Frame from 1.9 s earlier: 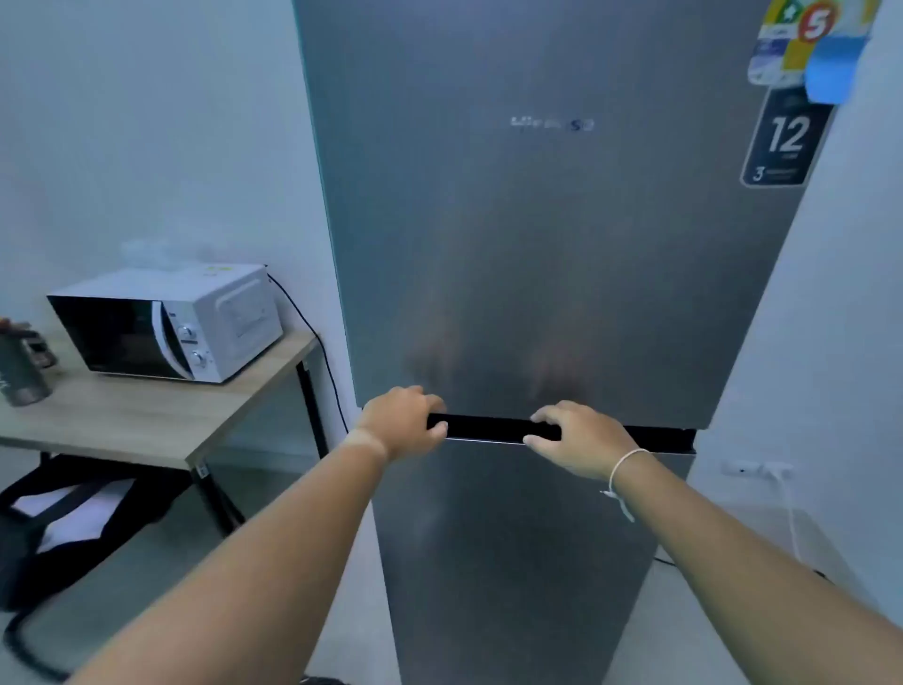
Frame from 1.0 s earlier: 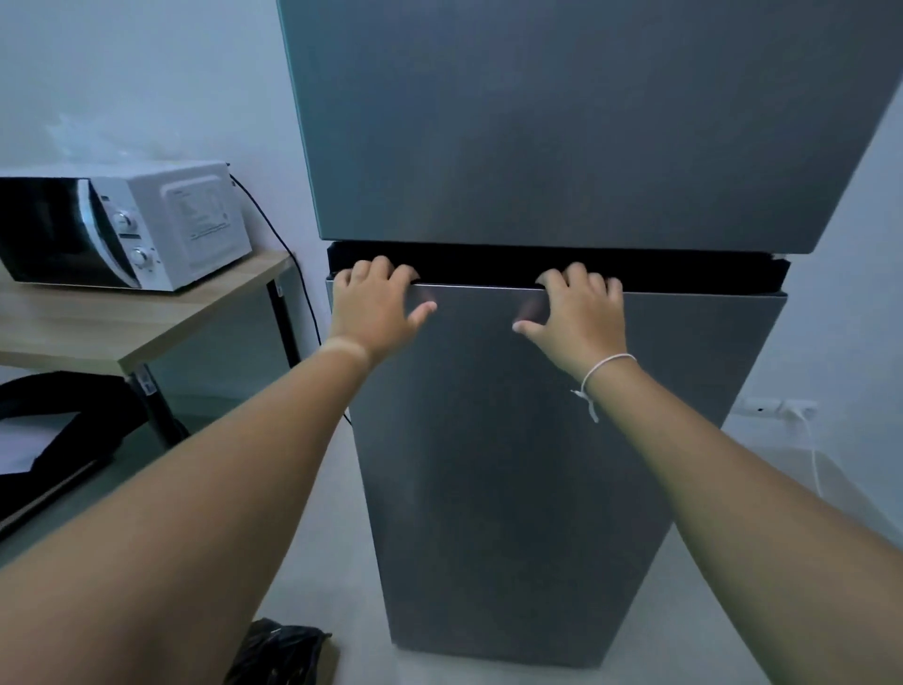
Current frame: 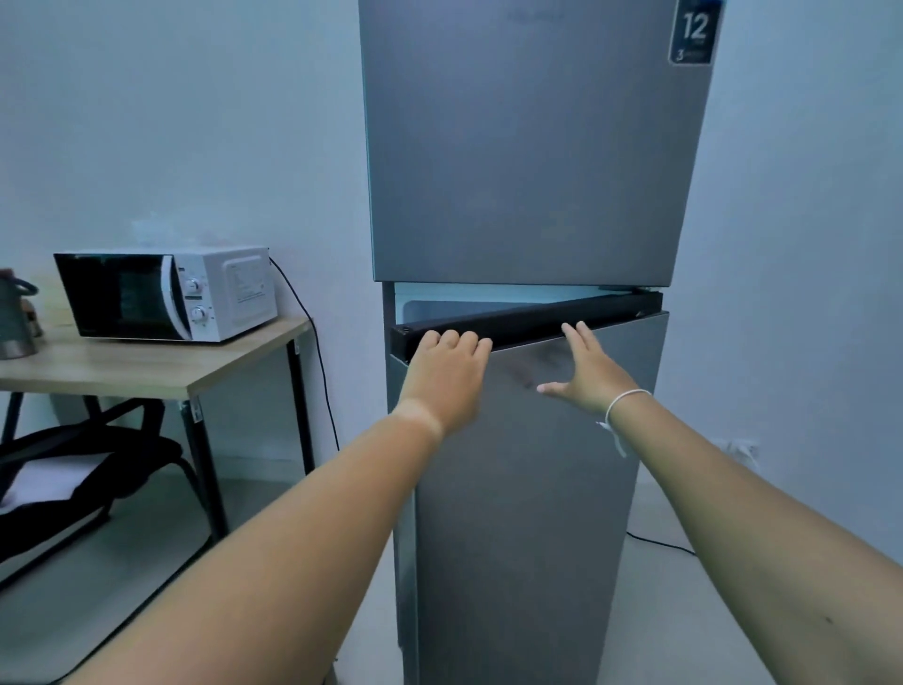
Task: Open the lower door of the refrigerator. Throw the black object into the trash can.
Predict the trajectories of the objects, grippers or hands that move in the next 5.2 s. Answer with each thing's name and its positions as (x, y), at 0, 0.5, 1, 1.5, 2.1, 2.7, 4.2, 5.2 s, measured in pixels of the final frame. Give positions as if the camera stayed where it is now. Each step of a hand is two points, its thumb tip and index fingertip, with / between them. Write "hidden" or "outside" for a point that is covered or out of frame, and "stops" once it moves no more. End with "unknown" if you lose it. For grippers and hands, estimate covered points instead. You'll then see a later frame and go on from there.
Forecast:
gray lower refrigerator door: (522, 501) (571, 596) (636, 676) (735, 651) (775, 606) (780, 580) (616, 638) (616, 638)
left hand: (472, 373)/(480, 336) (557, 407)/(529, 366) (769, 473)/(761, 395) (750, 547)/(750, 454) outside/(847, 652) outside/(781, 618) (466, 592)/(467, 556) (447, 510)/(440, 497)
right hand: (538, 385)/(566, 321) (546, 555)/(574, 449) (667, 636)/(693, 534) outside outside outside (534, 605)/(545, 565) (483, 523)/(491, 510)

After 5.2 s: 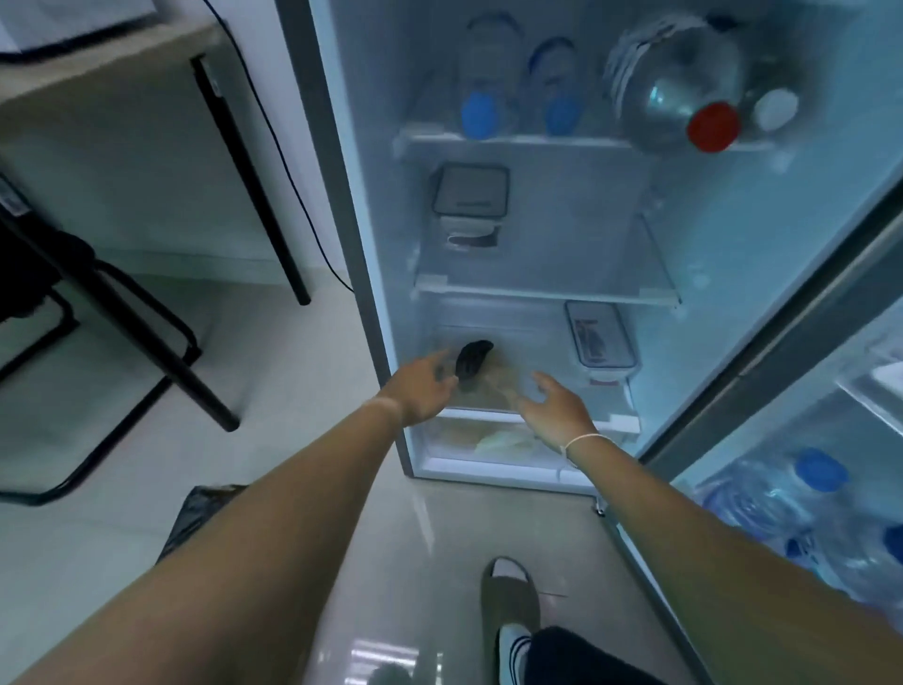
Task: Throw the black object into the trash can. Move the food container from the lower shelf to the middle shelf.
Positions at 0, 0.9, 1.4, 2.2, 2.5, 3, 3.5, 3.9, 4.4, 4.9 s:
small black object: (473, 359) (471, 358) (454, 385) (212, 534) (177, 645) hidden hidden hidden hidden hidden
rectangular clear food container with red label: (601, 340) (601, 340) (601, 340) (601, 340) (601, 340) (601, 340) (601, 340) (601, 340) (589, 339) (586, 353)
left hand: (456, 377)/(446, 348) (457, 350)/(466, 363) (442, 387)/(451, 387) (191, 554)/(204, 551) (159, 536)/(168, 546) (330, 440)/(339, 427) (490, 380)/(500, 383) (551, 357)/(544, 356) (570, 330)/(555, 326) (564, 346)/(545, 345)
right hand: (516, 396)/(530, 368) (479, 360)/(472, 360) (468, 379)/(456, 384) (227, 547)/(219, 540) (210, 538)/(221, 536) (387, 446)/(387, 449) (550, 393)/(540, 399) (606, 362)/(625, 358) (613, 358)/(624, 361) (594, 356)/(611, 375)

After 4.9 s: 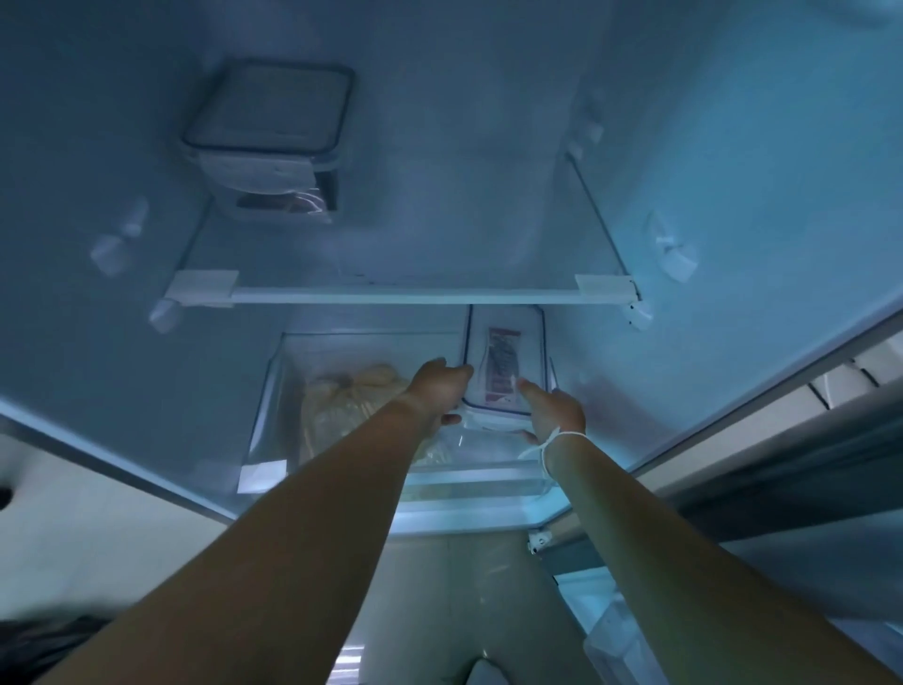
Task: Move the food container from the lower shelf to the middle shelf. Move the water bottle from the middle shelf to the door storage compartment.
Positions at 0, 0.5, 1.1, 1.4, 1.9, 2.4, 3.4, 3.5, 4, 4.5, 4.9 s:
rectangular clear food container with red label: (504, 364) (496, 413) (526, 481) (517, 397) (411, 214) (414, 154) (405, 115) stops
left hand: (470, 362)/(446, 357) (461, 425)/(457, 439) (404, 423)/(396, 448) (290, 300)/(297, 279) (262, 184)/(274, 117) (292, 175)/(299, 123) (269, 173)/(282, 92) (257, 170)/(266, 83) (91, 117)/outside unknown
right hand: (514, 373)/(538, 390) (508, 430)/(530, 438) (574, 500)/(551, 486) (575, 421)/(553, 411) (457, 213)/(492, 239) (446, 148)/(469, 212) (493, 132)/(480, 187) (493, 151)/(476, 220) (421, 29)/(384, 101) unknown

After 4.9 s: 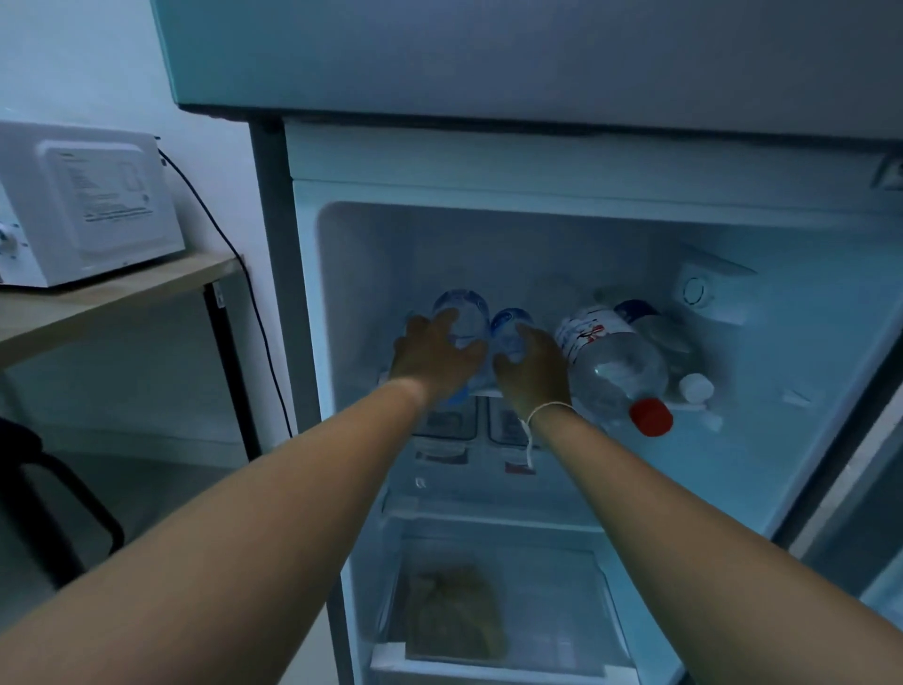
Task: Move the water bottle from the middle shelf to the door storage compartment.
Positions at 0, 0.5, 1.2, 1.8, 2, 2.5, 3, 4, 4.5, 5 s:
small water bottle with blue cap and blue label: (511, 336) (510, 338) (513, 371) (531, 422) (545, 451) (597, 540) (614, 626) hidden hidden hidden
clear water bottle with light blue cap: (459, 336) (456, 341) (457, 338) (463, 340) (471, 343) (516, 344) (524, 346) stops
left hand: (479, 338)/(454, 308) (484, 330)/(451, 300) (478, 326)/(455, 301) (491, 327)/(463, 299) (497, 330)/(470, 301) (553, 333)/(520, 306) (555, 339)/(511, 305) outside outside outside
right hand: (501, 351)/(517, 320) (493, 357)/(518, 329) (485, 366)/(532, 340) (510, 402)/(557, 375) (525, 427)/(527, 432) (576, 514)/(572, 535) (583, 581)/(569, 597) unknown

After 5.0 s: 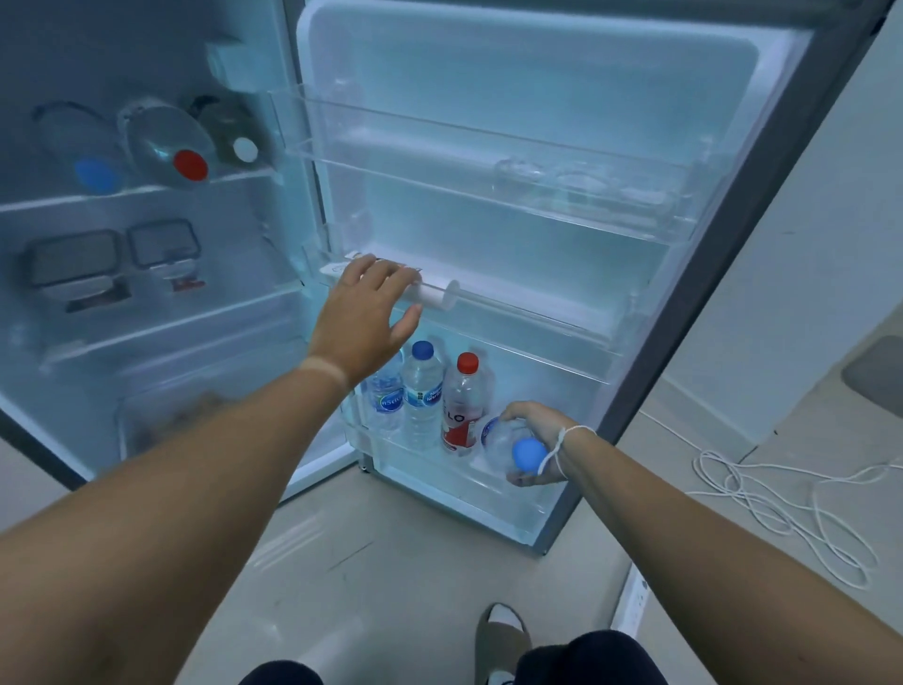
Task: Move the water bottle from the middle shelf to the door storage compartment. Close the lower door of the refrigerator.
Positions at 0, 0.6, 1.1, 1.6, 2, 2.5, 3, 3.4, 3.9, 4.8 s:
gray lower refrigerator door: (515, 290) (515, 290) (515, 290) (508, 288) (474, 307) (441, 346) (294, 425) (186, 407) (84, 337) (117, 253)
small water bottle with blue cap and blue label: (511, 443) (486, 429) (496, 418) (494, 473) (494, 473) (494, 473) hidden hidden hidden hidden
left hand: (411, 307)/(409, 284) (402, 302)/(410, 276) (408, 303)/(414, 276) (394, 309)/(402, 282) (358, 312)/(361, 281) (299, 343)/(305, 307) (80, 393)/(111, 354) outside outside outside
right hand: (496, 424)/(507, 435) (501, 395)/(480, 413) (513, 404)/(506, 408) (597, 478)/(589, 487) (664, 385)/(647, 396) (582, 430)/(559, 440) (364, 443)/(357, 456) (108, 268)/(126, 256) outside (17, 48)/outside

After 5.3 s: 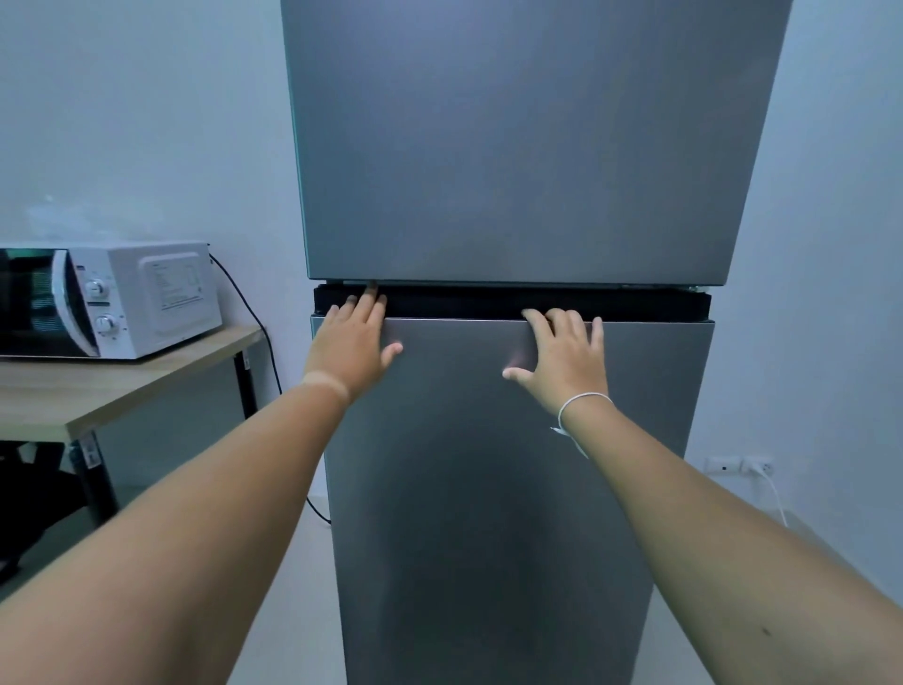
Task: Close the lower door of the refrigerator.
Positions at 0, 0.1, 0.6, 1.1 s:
left hand: (400, 341)/(380, 292) (400, 346)/(379, 293) (387, 366)/(374, 299) (402, 386)/(384, 318)
right hand: (505, 367)/(527, 307) (511, 371)/(529, 301) (516, 381)/(530, 300) (515, 404)/(532, 323)

